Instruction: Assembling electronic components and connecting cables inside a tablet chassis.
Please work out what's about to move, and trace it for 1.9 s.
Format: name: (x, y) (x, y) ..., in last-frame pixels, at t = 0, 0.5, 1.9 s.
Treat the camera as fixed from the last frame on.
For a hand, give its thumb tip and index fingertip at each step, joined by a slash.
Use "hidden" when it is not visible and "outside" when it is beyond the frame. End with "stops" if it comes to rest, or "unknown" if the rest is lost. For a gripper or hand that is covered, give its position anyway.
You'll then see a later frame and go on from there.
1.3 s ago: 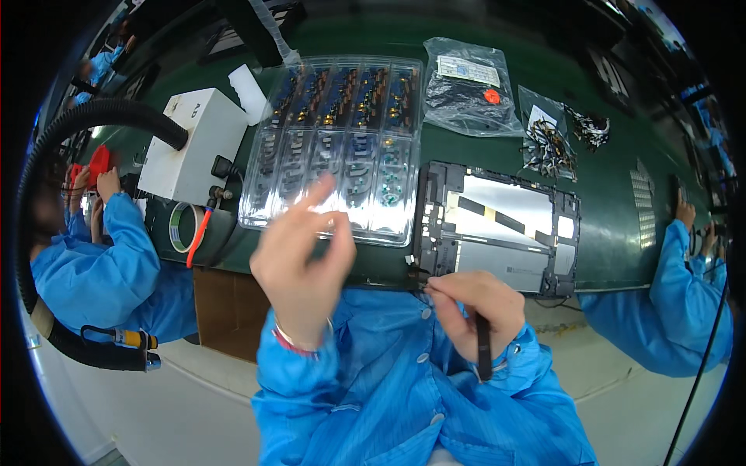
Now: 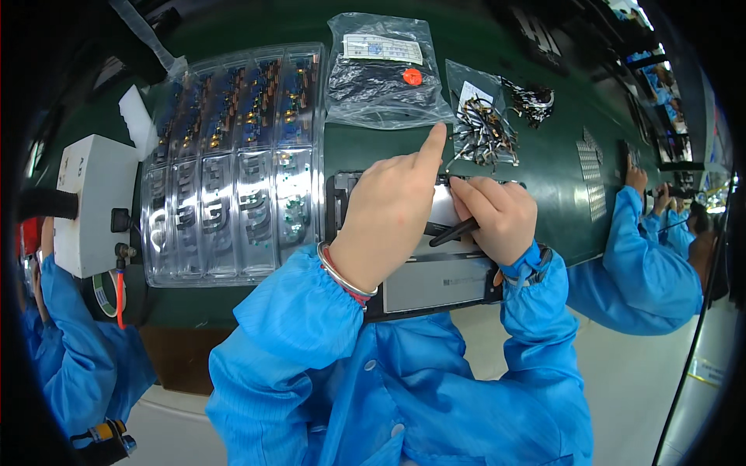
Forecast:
black tweezers: (456, 231) (550, 207) (535, 215)
small circuit board with flex cable: (444, 179) hidden (508, 189)
left hand: (421, 190)/(439, 125) (420, 196)/(465, 152) (448, 213)/(446, 212)
right hand: (463, 203)/(455, 181) (526, 197)/(526, 171) (534, 206)/(534, 179)

